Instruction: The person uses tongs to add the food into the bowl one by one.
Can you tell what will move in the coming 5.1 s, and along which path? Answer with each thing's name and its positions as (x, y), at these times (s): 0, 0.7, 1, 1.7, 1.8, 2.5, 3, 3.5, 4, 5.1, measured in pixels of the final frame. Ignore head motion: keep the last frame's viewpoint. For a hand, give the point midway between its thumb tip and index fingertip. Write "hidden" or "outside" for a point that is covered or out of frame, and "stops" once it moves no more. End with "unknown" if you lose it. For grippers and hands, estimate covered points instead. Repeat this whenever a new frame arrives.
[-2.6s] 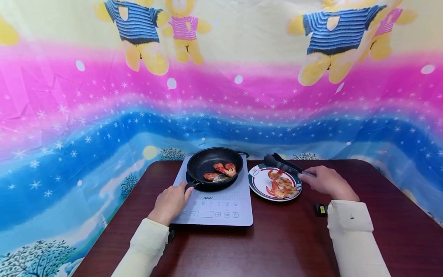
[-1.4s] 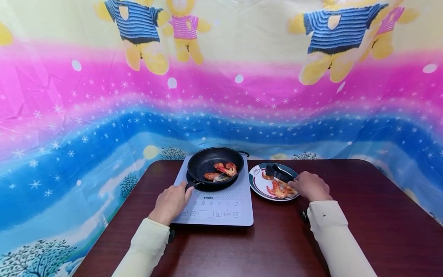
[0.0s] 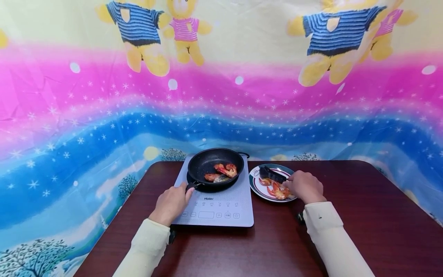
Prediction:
black tongs: (274, 175) (269, 158) (257, 159) (245, 168) (245, 167) (252, 164) (274, 163) (289, 177) (289, 188) (289, 182)
red-tailed shrimp: (266, 182) (258, 161) (243, 161) (230, 169) stops
orange shrimp: (276, 188) (276, 188) (276, 188) (276, 188) (276, 188) (276, 188) (276, 188) (276, 188) hidden (266, 183)
pink and red shrimp: (276, 194) (276, 194) (276, 194) (276, 194) (276, 194) (276, 194) (276, 194) (276, 194) (276, 194) (266, 188)
right hand: (290, 185) (284, 168) (270, 169) (259, 177) (259, 177) (268, 174) (290, 172) (310, 187) (311, 196) (312, 190)

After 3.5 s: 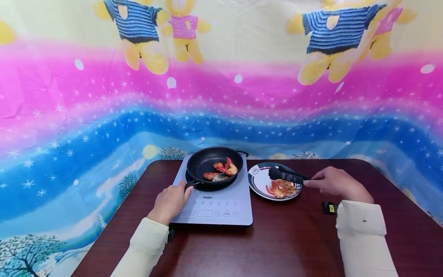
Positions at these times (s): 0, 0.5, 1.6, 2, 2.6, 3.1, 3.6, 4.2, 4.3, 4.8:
black tongs: (288, 176) (289, 187) (288, 181) (304, 185) (295, 183) (283, 182) (274, 182) (274, 180) (274, 178) (274, 170)
orange shrimp: (275, 185) hidden (265, 182) (267, 180) (267, 180) (267, 180) (268, 180) (267, 180) (268, 179) (267, 175)
pink and red shrimp: (275, 192) (275, 192) (265, 187) stops
round grilled garlic half: (290, 189) (290, 189) (290, 189) (290, 189) (282, 189) stops
right hand: (309, 186) (310, 195) (311, 188) (326, 193) (316, 192) (304, 189) (292, 189) (292, 186) (292, 185) (291, 177)

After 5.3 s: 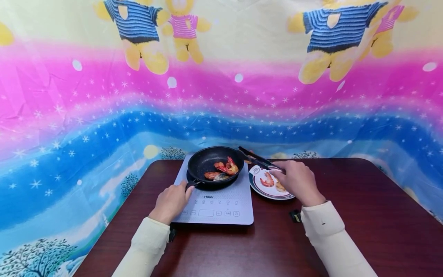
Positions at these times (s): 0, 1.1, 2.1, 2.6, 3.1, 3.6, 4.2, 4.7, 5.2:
black tongs: (260, 160) (236, 171) (278, 160) (282, 171) (280, 178) stops
orange shrimp: (248, 162) (219, 176) stops
right hand: (274, 168) (253, 181) (294, 169) (300, 180) (301, 186) (297, 187) stops

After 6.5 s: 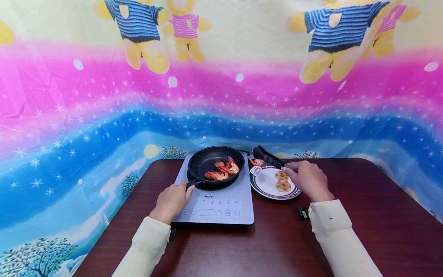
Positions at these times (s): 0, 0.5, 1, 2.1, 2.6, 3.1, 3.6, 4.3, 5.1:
black tongs: (270, 158) (248, 159) (238, 169) (265, 157) (284, 161) (290, 172) (292, 175) (290, 178) (268, 158)
pink and red shrimp: (257, 162) (237, 164) (225, 173) stops
round grilled garlic half: (281, 176) (281, 176) (281, 176) (281, 176) (281, 176) (281, 176) (281, 176) (281, 175) (257, 151)
right hand: (287, 167) (265, 170) (253, 178) (280, 166) (298, 171) (308, 180) (309, 184) (307, 187) (284, 167)

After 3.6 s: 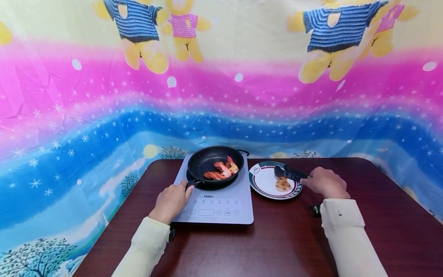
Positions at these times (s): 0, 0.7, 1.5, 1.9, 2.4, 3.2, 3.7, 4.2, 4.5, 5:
black tongs: (291, 175) (289, 178) (268, 158) (235, 157) (216, 164) (213, 166) (224, 160) (262, 160) (280, 159) (297, 161)
round grilled garlic half: (281, 178) (280, 175) (256, 151) (222, 152) (204, 162) (204, 166) stops
right hand: (309, 184) (306, 187) (283, 166) (251, 166) (227, 171) (227, 174) (240, 168) (279, 169) (298, 166) (319, 169)

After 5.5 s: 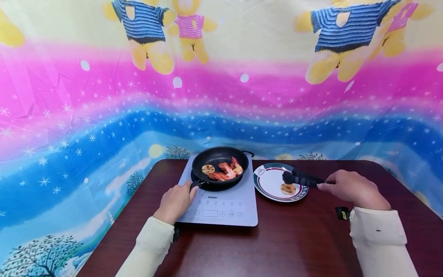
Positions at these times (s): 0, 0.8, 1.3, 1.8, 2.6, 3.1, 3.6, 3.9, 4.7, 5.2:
black tongs: (302, 179) (298, 186) (294, 182) (293, 184) (280, 183) (277, 187) (275, 186) (276, 185) (280, 173) (266, 153)
round grilled garlic half: (288, 189) (287, 189) (281, 186) (278, 186) (270, 188) (269, 186) (268, 183) (268, 183) (269, 169) (256, 148)
right hand: (325, 187) (317, 195) (315, 190) (314, 193) (297, 193) (294, 197) (294, 198) (295, 197) (298, 188) (283, 168)

